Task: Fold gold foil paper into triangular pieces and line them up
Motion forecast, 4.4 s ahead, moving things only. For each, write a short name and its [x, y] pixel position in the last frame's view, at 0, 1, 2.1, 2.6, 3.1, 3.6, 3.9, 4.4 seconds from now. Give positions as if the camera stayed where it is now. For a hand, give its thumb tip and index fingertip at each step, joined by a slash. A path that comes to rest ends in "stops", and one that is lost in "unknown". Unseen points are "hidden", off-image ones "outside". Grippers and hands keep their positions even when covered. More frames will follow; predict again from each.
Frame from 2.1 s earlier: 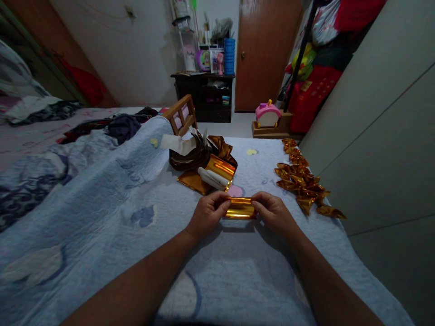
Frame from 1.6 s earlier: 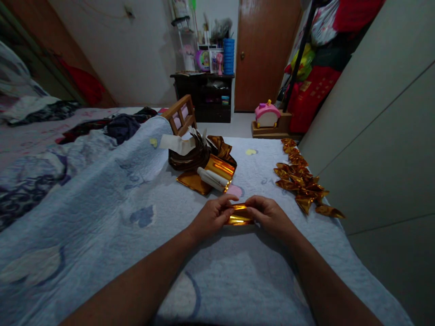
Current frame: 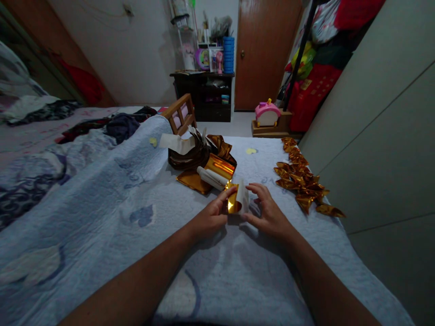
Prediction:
gold foil paper sheet: [237, 199] [239, 213] [246, 214] [245, 209] [248, 214] [247, 212] [247, 210] [245, 209]
left hand: [229, 222]/[239, 188] [232, 216]/[246, 203] [234, 212]/[241, 211] [236, 209]/[240, 210] [245, 222]/[243, 224] [245, 220]/[247, 219] [242, 219]/[243, 221] [239, 217]/[239, 219]
right hand: [243, 214]/[244, 189] [244, 211]/[240, 200] [248, 206]/[243, 199] [245, 211]/[244, 197] [252, 203]/[252, 193] [253, 207]/[254, 209] [253, 220]/[252, 220] [254, 214]/[252, 220]

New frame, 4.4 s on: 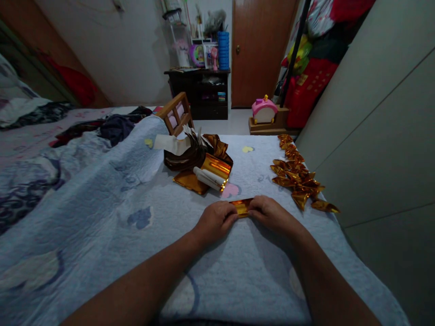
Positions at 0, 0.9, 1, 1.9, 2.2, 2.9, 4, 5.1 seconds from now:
left hand: [236, 216]/[236, 218] [232, 214]/[230, 216] [232, 214]/[230, 216] [233, 213]/[236, 214] [236, 219]/[239, 216] [241, 227]/[244, 221] [232, 228]/[237, 223] [230, 220]/[229, 224]
right hand: [250, 212]/[249, 219] [251, 210]/[254, 215] [251, 210]/[254, 215] [253, 210]/[254, 213] [253, 210]/[254, 212] [251, 210]/[252, 213] [241, 211]/[249, 192] [257, 207]/[251, 187]

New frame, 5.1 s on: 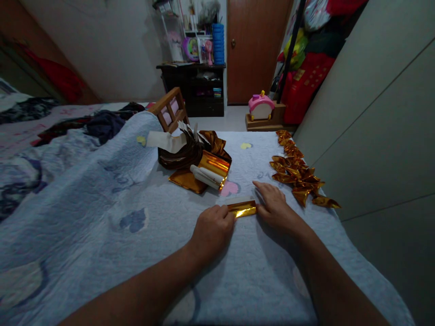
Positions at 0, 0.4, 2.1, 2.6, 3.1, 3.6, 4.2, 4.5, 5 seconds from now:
gold foil paper sheet: [243, 209] [241, 207] [229, 195] [239, 197] [255, 191] [244, 202] [239, 205] [238, 208] [238, 215]
left hand: [230, 219]/[229, 224] [230, 215]/[229, 205] [233, 206]/[232, 199] [241, 211]/[238, 209] [234, 205]/[225, 191] [236, 205]/[232, 192] [232, 211]/[237, 201] [231, 215]/[238, 211] [229, 219]/[237, 217]
right hand: [258, 205]/[251, 184] [251, 211]/[247, 205] [232, 221]/[228, 194] [236, 206]/[236, 203] [257, 190]/[255, 193] [254, 201]/[243, 198] [254, 210]/[240, 203] [246, 217]/[240, 212] [241, 221]/[243, 222]

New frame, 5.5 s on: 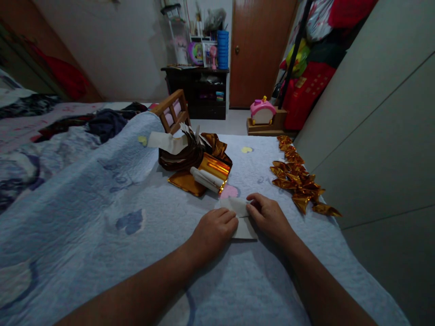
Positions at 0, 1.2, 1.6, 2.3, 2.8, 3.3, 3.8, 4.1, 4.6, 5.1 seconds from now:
gold foil paper sheet: [241, 219] [238, 215] [238, 213] [237, 215] [235, 213] [234, 212] [238, 211] [238, 207] [239, 203] [238, 203]
left hand: [234, 226]/[235, 227] [229, 226]/[235, 229] [234, 226]/[236, 228] [227, 218]/[234, 210] [227, 215]/[221, 211] [227, 217]/[220, 215] [228, 219]/[224, 218] [230, 214]/[228, 209] [232, 206]/[234, 206] [231, 209]/[236, 203]
right hand: [249, 206]/[245, 203] [249, 213]/[243, 218] [245, 225]/[245, 224] [244, 216]/[246, 219] [245, 217]/[246, 219] [246, 214]/[248, 210] [246, 213]/[251, 212] [246, 212]/[246, 209] [243, 207]/[239, 201] [240, 207]/[237, 203]

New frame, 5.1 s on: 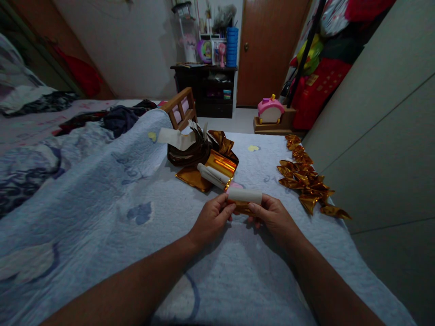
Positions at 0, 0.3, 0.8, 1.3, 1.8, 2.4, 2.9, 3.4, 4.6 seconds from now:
left hand: [237, 206]/[241, 200] [238, 206]/[242, 202] [235, 201]/[238, 206] [236, 202]/[239, 204] [236, 198]/[238, 195] [239, 199]/[241, 195] [238, 199]/[241, 197] [235, 199]/[238, 202] [231, 207]/[231, 189]
right hand: [246, 204]/[243, 201] [246, 204]/[243, 201] [244, 205]/[243, 203] [244, 205]/[242, 202] [244, 210]/[240, 195] [248, 206]/[241, 202] [248, 206]/[241, 204] [247, 206]/[240, 203] [253, 206]/[253, 213]

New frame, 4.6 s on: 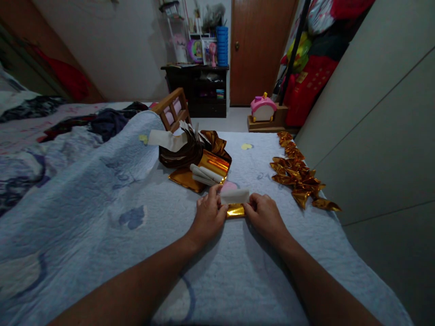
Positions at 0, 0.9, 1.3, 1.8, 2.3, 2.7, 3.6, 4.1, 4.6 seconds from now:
left hand: [226, 206]/[225, 188] [229, 211]/[233, 215] [228, 215]/[230, 212] [227, 215]/[230, 212] [225, 215]/[230, 212] [234, 215]/[230, 212] [228, 216]/[228, 213] [227, 216]/[225, 215] [228, 214]/[225, 214]
right hand: [247, 204]/[248, 210] [244, 204]/[240, 207] [232, 211]/[239, 207] [242, 211]/[243, 196] [255, 207]/[252, 192] [242, 208]/[238, 210] [237, 211]/[241, 203] [248, 208]/[249, 202] [248, 203]/[250, 204]

